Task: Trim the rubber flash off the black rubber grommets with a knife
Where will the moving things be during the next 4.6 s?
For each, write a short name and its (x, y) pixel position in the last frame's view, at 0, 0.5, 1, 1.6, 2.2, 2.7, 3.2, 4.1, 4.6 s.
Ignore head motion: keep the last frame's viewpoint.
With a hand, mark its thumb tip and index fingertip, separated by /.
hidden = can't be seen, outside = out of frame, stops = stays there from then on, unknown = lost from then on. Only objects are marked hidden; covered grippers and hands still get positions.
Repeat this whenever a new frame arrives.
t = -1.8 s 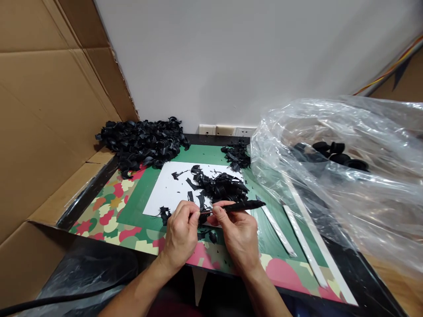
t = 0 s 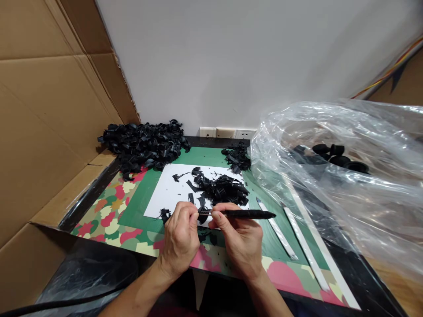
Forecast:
black-handled trimming tool: (239, 214) (240, 220) (240, 225) (240, 207) (225, 208) (222, 209) (221, 208) (220, 208) (224, 208)
ribbed black rubber grommet: (202, 216) (203, 218) (203, 220) (207, 223) (204, 212) (204, 215) (206, 215) (205, 217) (210, 217)
left hand: (194, 211)/(199, 218) (195, 212)/(200, 219) (196, 213)/(201, 219) (198, 215)/(204, 221) (195, 211)/(200, 216) (197, 209)/(199, 216) (199, 210)/(202, 218) (199, 212)/(203, 218) (203, 213)/(206, 220)
right hand: (214, 211)/(213, 212) (215, 214)/(214, 215) (214, 216)/(212, 216) (218, 207)/(217, 215) (213, 209)/(212, 218) (207, 210)/(211, 219) (204, 211)/(208, 221) (204, 211)/(207, 221) (208, 214)/(210, 221)

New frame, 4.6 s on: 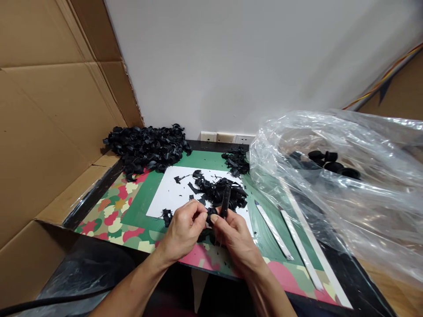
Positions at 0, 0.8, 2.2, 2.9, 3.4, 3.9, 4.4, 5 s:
black-handled trimming tool: (225, 208) (218, 208) (248, 213) (240, 218) (240, 220) (238, 214) (242, 213) (247, 209)
ribbed black rubber grommet: (211, 217) (205, 216) (202, 213) (204, 214) (204, 214) (203, 211) stops
left hand: (205, 212)/(207, 220) (202, 210)/(202, 216) (196, 210)/(199, 218) (198, 211)/(202, 219) (199, 212)/(204, 220) (196, 207)/(200, 216) stops
right hand: (209, 213)/(211, 220) (204, 211)/(206, 221) (226, 211)/(216, 210) (217, 214)/(217, 214) (218, 215)/(217, 216) (227, 210)/(220, 220) (227, 208)/(222, 209) (234, 205)/(229, 215)

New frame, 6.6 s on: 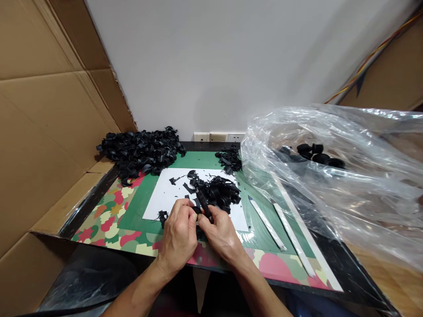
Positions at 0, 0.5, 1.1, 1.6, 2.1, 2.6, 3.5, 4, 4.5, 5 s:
black-handled trimming tool: (206, 210) (216, 209) (244, 214) (236, 213) (234, 217) (233, 208) (232, 212) (224, 240) (244, 217) (237, 220)
ribbed black rubber grommet: (197, 212) (200, 215) (198, 216) (200, 216) (201, 216) (202, 215) (200, 215) (202, 216) (202, 219) (203, 219)
right hand: (199, 214)/(199, 221) (206, 211)/(207, 222) (230, 212)/(226, 217) (212, 213)/(213, 212) (211, 216)/(212, 214) (214, 208)/(213, 215) (211, 211)/(210, 211) (211, 220)/(203, 223) (221, 214)/(220, 215) (215, 218)/(215, 217)

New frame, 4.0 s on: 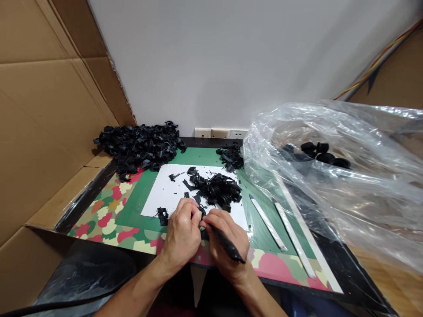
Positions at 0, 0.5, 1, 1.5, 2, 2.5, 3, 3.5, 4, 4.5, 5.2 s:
black-handled trimming tool: (223, 240) (245, 217) (237, 219) (230, 211) (241, 211) (237, 214) (236, 210) (215, 212) (215, 209) (220, 213) (212, 218)
right hand: (211, 219)/(202, 222) (221, 213)/(220, 214) (215, 217)/(214, 216) (221, 208)/(219, 216) (220, 211)/(219, 211) (213, 212)/(212, 213) (223, 213)/(220, 218) (203, 212)/(203, 219) (205, 210)/(206, 203) (206, 212)/(208, 207) (204, 213)/(200, 214)

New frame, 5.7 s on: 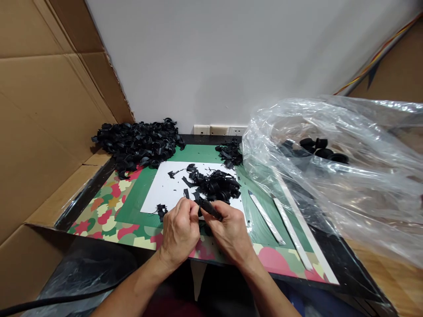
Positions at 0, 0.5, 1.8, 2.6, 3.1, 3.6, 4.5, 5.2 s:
black-handled trimming tool: (213, 211) (205, 209) (218, 210) (202, 210) (224, 203) (240, 196) (225, 197) (223, 200)
ribbed black rubber grommet: (200, 212) (201, 216) (202, 213) (201, 217) (203, 212) (198, 205) (201, 198) (200, 202)
left hand: (192, 205)/(196, 216) (192, 209)/(200, 212) (195, 205)/(198, 214) (190, 214)/(202, 213) (195, 206)/(199, 215) (193, 199)/(191, 207) (199, 205)/(195, 202) (198, 202)/(195, 203)
right hand: (205, 209)/(202, 217) (209, 211)/(205, 217) (207, 207)/(206, 214) (206, 213)/(206, 216) (209, 209)/(210, 214) (220, 196)/(224, 206) (204, 195)/(209, 207) (204, 199)/(208, 208)

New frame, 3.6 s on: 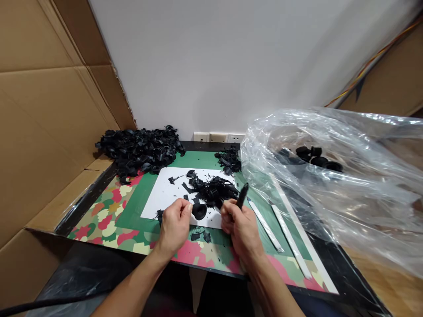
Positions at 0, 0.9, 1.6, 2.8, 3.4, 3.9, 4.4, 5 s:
black-handled trimming tool: (239, 203) (225, 203) (223, 206) (222, 210) (239, 200) (237, 214) (232, 212) (257, 204)
left hand: (193, 205)/(191, 213) (200, 211)/(196, 208) (198, 208)/(196, 209) (197, 214)/(197, 207) (197, 215)/(196, 209) (197, 215)/(196, 209) (197, 216)/(198, 211) (201, 221)/(195, 215)
right hand: (220, 203)/(224, 212) (204, 201)/(210, 213) (204, 205)/(209, 214) (201, 209)/(204, 218) (227, 197)/(218, 202) (212, 210)/(212, 210) (209, 210)/(207, 213) (231, 196)/(230, 196)

